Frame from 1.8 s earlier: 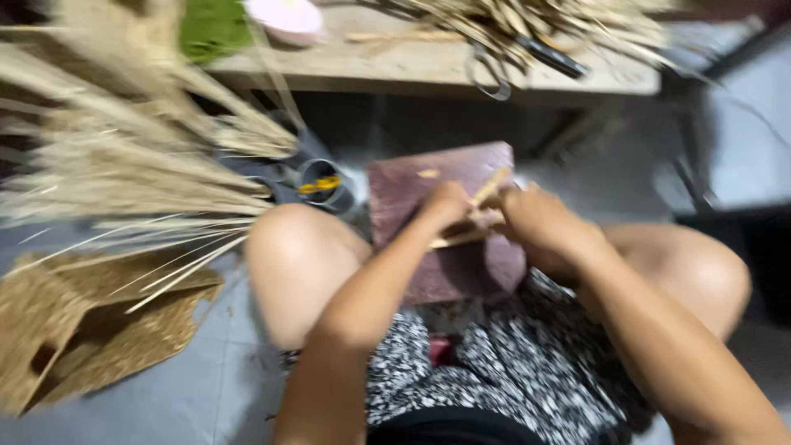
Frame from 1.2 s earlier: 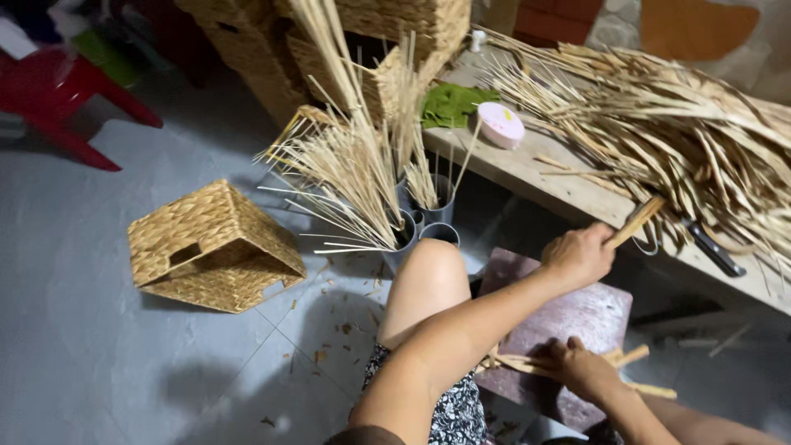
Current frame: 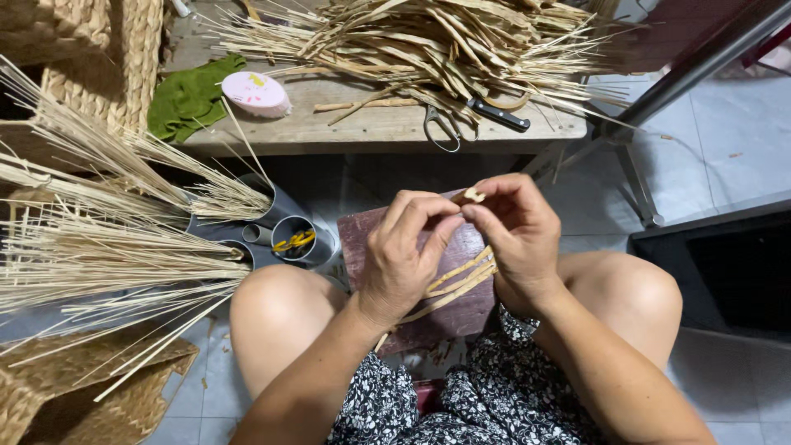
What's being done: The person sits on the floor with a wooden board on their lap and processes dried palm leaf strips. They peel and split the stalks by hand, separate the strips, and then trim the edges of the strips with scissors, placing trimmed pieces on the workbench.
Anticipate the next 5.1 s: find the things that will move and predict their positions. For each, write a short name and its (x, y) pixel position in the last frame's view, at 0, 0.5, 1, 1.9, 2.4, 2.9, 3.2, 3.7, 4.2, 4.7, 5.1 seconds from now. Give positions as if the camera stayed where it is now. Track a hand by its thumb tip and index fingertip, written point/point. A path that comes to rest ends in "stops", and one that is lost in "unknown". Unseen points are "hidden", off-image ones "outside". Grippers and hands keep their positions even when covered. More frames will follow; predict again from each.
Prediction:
thick dried palm stalk: (467, 197) (455, 199) (451, 210) (448, 206) (460, 194) (447, 185) (451, 185) (450, 183) (436, 184) (443, 186) (443, 191)
left hand: (455, 216)/(446, 205) (451, 212)/(439, 199) (448, 218)/(436, 211) (448, 207)/(441, 201) (446, 189)/(438, 182) (421, 175)/(421, 175) (438, 187)/(433, 174) (416, 174)/(426, 166) (420, 177)/(435, 171) (427, 185)/(428, 177) (425, 184)/(431, 184)
right hand: (471, 207)/(479, 190) (464, 209)/(471, 195) (457, 211)/(466, 206) (461, 207)/(463, 198) (489, 180)/(481, 175) (468, 176)/(465, 169) (475, 178)/(472, 176) (452, 180)/(454, 172) (490, 169)/(480, 167) (472, 182)/(472, 173) (452, 194)/(454, 186)

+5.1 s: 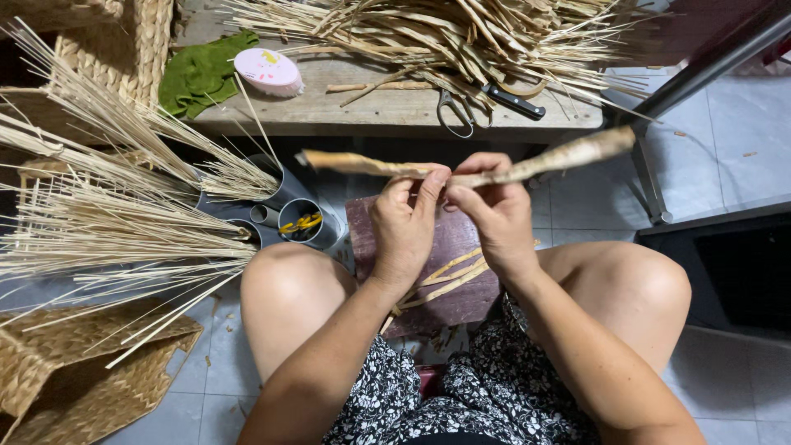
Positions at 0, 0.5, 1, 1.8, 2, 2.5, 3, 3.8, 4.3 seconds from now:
left hand: (437, 171)/(442, 171) (442, 177)/(443, 175) (453, 182)/(453, 173) (439, 173)/(440, 174) (435, 174)/(436, 170) (441, 176)/(442, 177) (455, 185)/(455, 187) (447, 180)/(448, 187) (434, 176)/(437, 182)
right hand: (463, 183)/(465, 175) (483, 168)/(483, 164) (499, 162)/(494, 163) (479, 179)/(477, 171) (484, 169)/(481, 166) (491, 169)/(484, 170) (487, 171)/(484, 168) (483, 170)/(480, 172) (475, 176)/(472, 172)

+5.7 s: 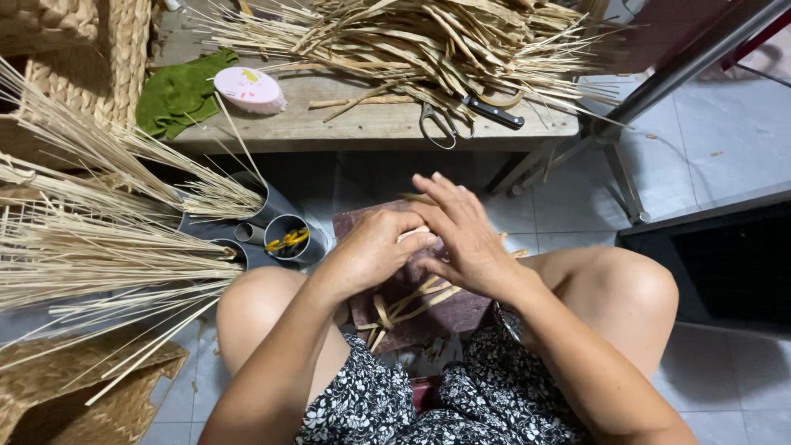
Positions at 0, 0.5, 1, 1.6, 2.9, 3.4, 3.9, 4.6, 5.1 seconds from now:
thick dried palm stalk: (417, 231) (406, 41) hidden hidden hidden hidden hidden hidden hidden
slender tan palm stalk: (423, 288) (423, 288) (423, 288) (423, 288) (399, 237) (376, 246) (464, 263) (468, 284) (458, 283)
long pale palm stalk: (439, 298) (439, 298) (439, 298) (439, 298) (396, 250) (413, 264) (427, 277) stops
thin curved palm stalk: (433, 289) (433, 289) (433, 289) (433, 289) (402, 253) (424, 325) stops
thin looped fiber tie: (382, 314) (382, 314) (382, 314) (382, 314) (273, 297) (292, 301) (319, 308) stops
left hand: (427, 232)/(424, 233) (308, 131)/(294, 107) (345, 159)/(340, 145) (421, 221)/(416, 206) (252, 285)/(254, 280) (317, 275)/(315, 256) (426, 259)/(425, 244) (441, 275)/(426, 264) (432, 268)/(421, 263)
right hand: (427, 249)/(422, 208) (463, 63)/(464, 69) (437, 180)/(426, 164) (472, 249)/(476, 237) (442, 246)/(456, 235) (435, 233)/(430, 220) (465, 234)/(466, 212) (450, 255)/(449, 246) (448, 263)/(446, 251)

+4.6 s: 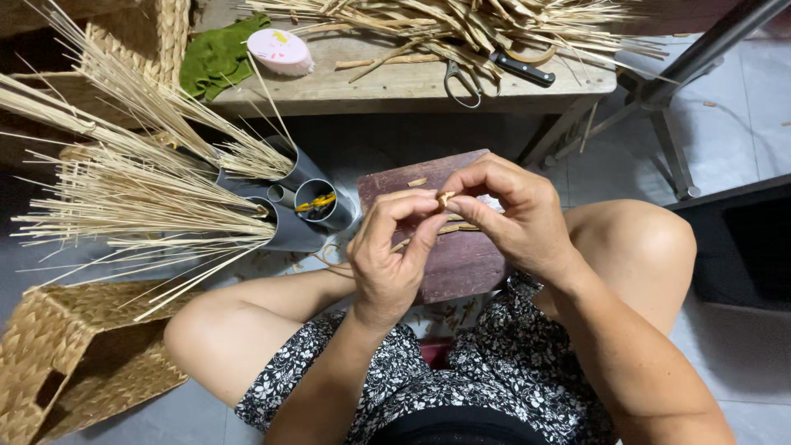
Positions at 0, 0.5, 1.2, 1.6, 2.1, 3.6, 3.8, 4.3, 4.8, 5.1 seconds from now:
slender tan palm stalk: (445, 199) (433, 196) (425, 214) (425, 211) (426, 207) (409, 184) (408, 188) (426, 183) (402, 189) (398, 191)
left hand: (442, 219)/(427, 206) (433, 211)/(421, 204) (434, 218)/(420, 217) (428, 218)/(421, 209) (432, 212)/(422, 211) (396, 191)/(402, 185) (398, 191)/(402, 186) (400, 186)/(406, 188) (395, 186)/(402, 186) (394, 186)/(400, 188)
right hand: (454, 202)/(454, 193) (450, 208)/(448, 196) (441, 217)/(444, 212) (450, 209)/(448, 206) (444, 201)/(442, 196) (443, 189)/(448, 171) (436, 188)/(436, 179) (464, 165)/(464, 163) (455, 166)/(449, 166) (428, 190)/(432, 182)

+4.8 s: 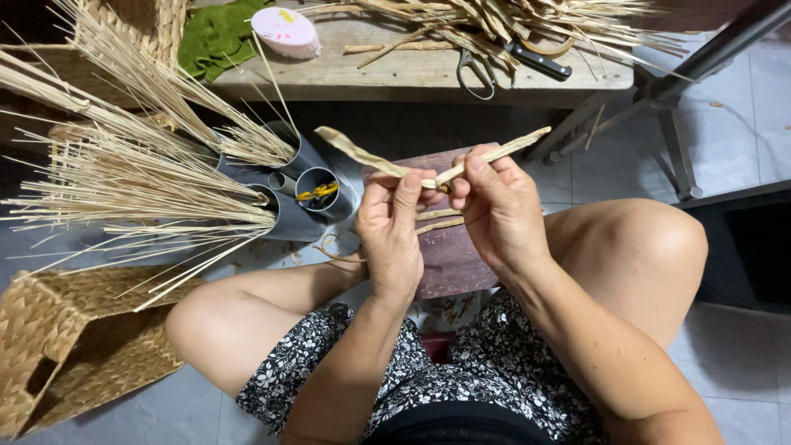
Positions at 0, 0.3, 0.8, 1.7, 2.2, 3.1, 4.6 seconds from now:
left hand: (412, 177)/(418, 177) (410, 177)/(416, 179) (413, 179)/(420, 180) (415, 184)/(415, 181) (423, 187)/(422, 184) (413, 181)/(417, 181) (385, 182)/(389, 185)
right hand: (475, 158)/(469, 158) (446, 183)/(450, 174) (468, 159)/(463, 158) (447, 182)/(449, 172) (455, 169)/(453, 171) (436, 183)/(440, 180) (484, 155)/(481, 159)

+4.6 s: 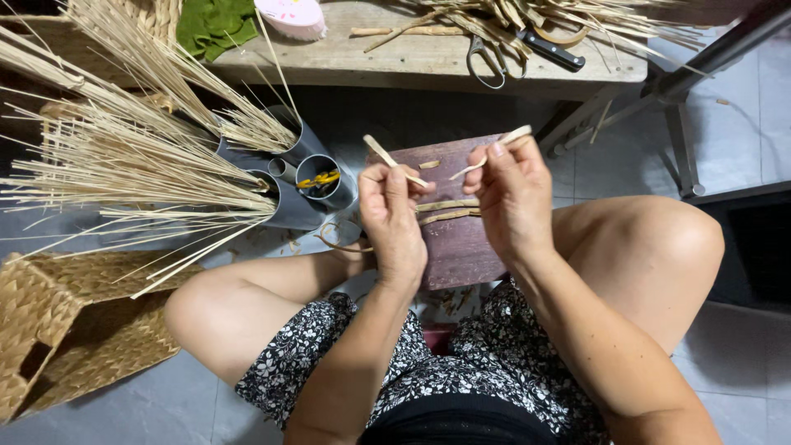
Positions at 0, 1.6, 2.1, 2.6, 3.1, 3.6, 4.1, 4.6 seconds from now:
long pale palm stalk: (451, 204) (451, 204) (447, 213) (432, 149) (365, 183) (409, 175) (407, 163) (397, 161)
left hand: (394, 170)/(398, 173) (347, 179)/(343, 175) (337, 179)/(332, 175) (375, 176)/(369, 167) (444, 217)/(436, 197) (408, 183)/(403, 174) (416, 180)/(398, 170) (410, 176)/(395, 171)
right hand: (497, 145)/(494, 149) (488, 134)/(486, 114) (509, 213)/(524, 202) (490, 157)/(492, 149) (435, 175)/(427, 175) (446, 166)/(439, 157) (439, 174)/(437, 166) (426, 174)/(429, 169)

